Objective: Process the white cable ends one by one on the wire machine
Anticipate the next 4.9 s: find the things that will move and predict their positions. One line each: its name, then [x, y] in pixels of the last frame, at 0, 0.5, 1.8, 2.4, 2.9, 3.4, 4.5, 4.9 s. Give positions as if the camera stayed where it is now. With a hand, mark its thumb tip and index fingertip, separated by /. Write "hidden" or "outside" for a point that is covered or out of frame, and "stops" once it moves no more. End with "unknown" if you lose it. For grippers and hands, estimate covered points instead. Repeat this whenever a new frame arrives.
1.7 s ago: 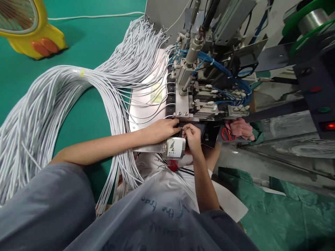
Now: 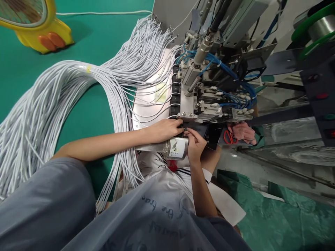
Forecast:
white cable: [184, 130] [184, 129] [162, 117] stops
white cable: hidden hidden [176, 168] [191, 169] [191, 162] [189, 161] [185, 131] [185, 129]
right hand: [190, 133]/[186, 130] [186, 126]/[186, 133] [172, 157]/[172, 161] [195, 157]/[192, 155] [193, 153]/[187, 152] [192, 155]/[191, 160] [192, 131]/[188, 130] [187, 129]/[186, 131]

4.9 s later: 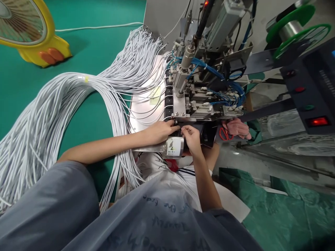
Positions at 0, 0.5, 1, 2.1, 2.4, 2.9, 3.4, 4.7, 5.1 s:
white cable: [179, 128] [179, 128] [179, 128] [156, 121] stops
white cable: hidden hidden hidden [136, 156] [139, 164] [156, 161] [178, 156] [184, 154] [184, 147]
left hand: [168, 131]/[178, 127] [171, 131]/[179, 128] [169, 130]/[174, 129] [167, 133]/[169, 134] [178, 156]/[176, 153] [184, 170]/[178, 163] [185, 160]/[188, 149] [185, 157]/[182, 158] [185, 147]/[183, 149]
right hand: [182, 128]/[181, 130] [182, 128]/[182, 131] [181, 125]/[182, 133] [137, 158]/[133, 157] [140, 159]/[140, 150] unknown

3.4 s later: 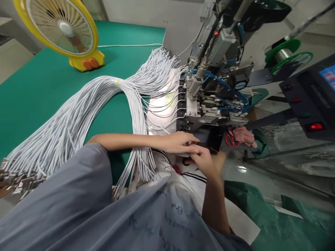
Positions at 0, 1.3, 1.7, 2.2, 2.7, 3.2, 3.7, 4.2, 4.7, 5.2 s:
white cable: [192, 149] [204, 144] [203, 138] [193, 127] [194, 125] [193, 125] [192, 125] [189, 125] [179, 117] [182, 115]
white cable: hidden hidden hidden hidden hidden hidden hidden hidden [150, 152] [191, 145]
left hand: [199, 150]/[200, 144] [200, 147]/[196, 150] [198, 141]/[196, 143] [185, 129]/[185, 130] [184, 130]/[189, 129] [184, 130]/[189, 129] [183, 129]/[188, 128] [176, 127]/[175, 131] [173, 120]/[174, 122] [195, 141]/[195, 140]
right hand: [186, 149]/[184, 151] [201, 145]/[199, 145] [202, 137]/[198, 141] [196, 128]/[192, 129] [193, 127]/[192, 130] [194, 125]/[192, 131] [193, 126]/[192, 132] [194, 125]/[194, 133] [150, 153]/[147, 154] [186, 142]/[185, 144]

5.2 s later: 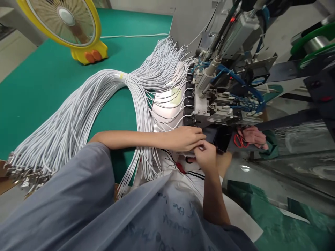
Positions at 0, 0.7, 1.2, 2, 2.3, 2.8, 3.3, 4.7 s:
white cable: [199, 146] [204, 133] [205, 134] [205, 131] [204, 130] [197, 128] [198, 128] [180, 114]
left hand: [204, 143]/[203, 141] [202, 132]/[204, 137] [203, 133]/[202, 138] [202, 130]/[203, 134] [202, 129]/[201, 132] [193, 128]/[190, 130] [190, 130]/[195, 129] [202, 139]/[198, 138]
right hand: [193, 142]/[192, 144] [206, 132]/[205, 133] [206, 133]/[204, 134] [207, 131]/[204, 133] [207, 129]/[204, 133] [203, 128]/[200, 130] [201, 126]/[199, 130] [190, 144]/[188, 150]

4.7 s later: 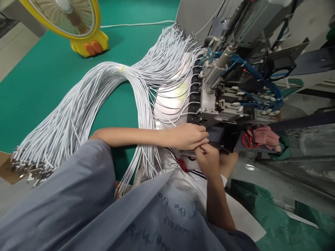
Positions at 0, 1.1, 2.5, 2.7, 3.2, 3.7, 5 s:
white cable: [201, 147] [206, 132] [202, 127] [202, 127] [202, 128] [201, 127] [183, 111]
left hand: [207, 140]/[202, 139] [203, 131]/[204, 135] [196, 127]/[195, 127] [196, 128]/[199, 128] [195, 127]/[201, 127] [193, 127]/[197, 128] [209, 138]/[204, 139]
right hand: [193, 144]/[191, 151] [210, 132]/[207, 133] [207, 126]/[205, 127] [207, 126]/[205, 129] [206, 126]/[204, 129] [206, 124]/[204, 131] [178, 147]/[177, 151]

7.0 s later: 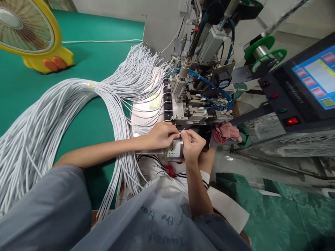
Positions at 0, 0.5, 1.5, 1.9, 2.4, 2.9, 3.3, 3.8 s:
left hand: [178, 133]/[177, 137] [179, 133]/[176, 138] [180, 134]/[179, 137] [175, 133]/[171, 135] [171, 132]/[176, 132] [171, 132]/[176, 132] [172, 132]/[176, 132] [166, 132]/[166, 134]

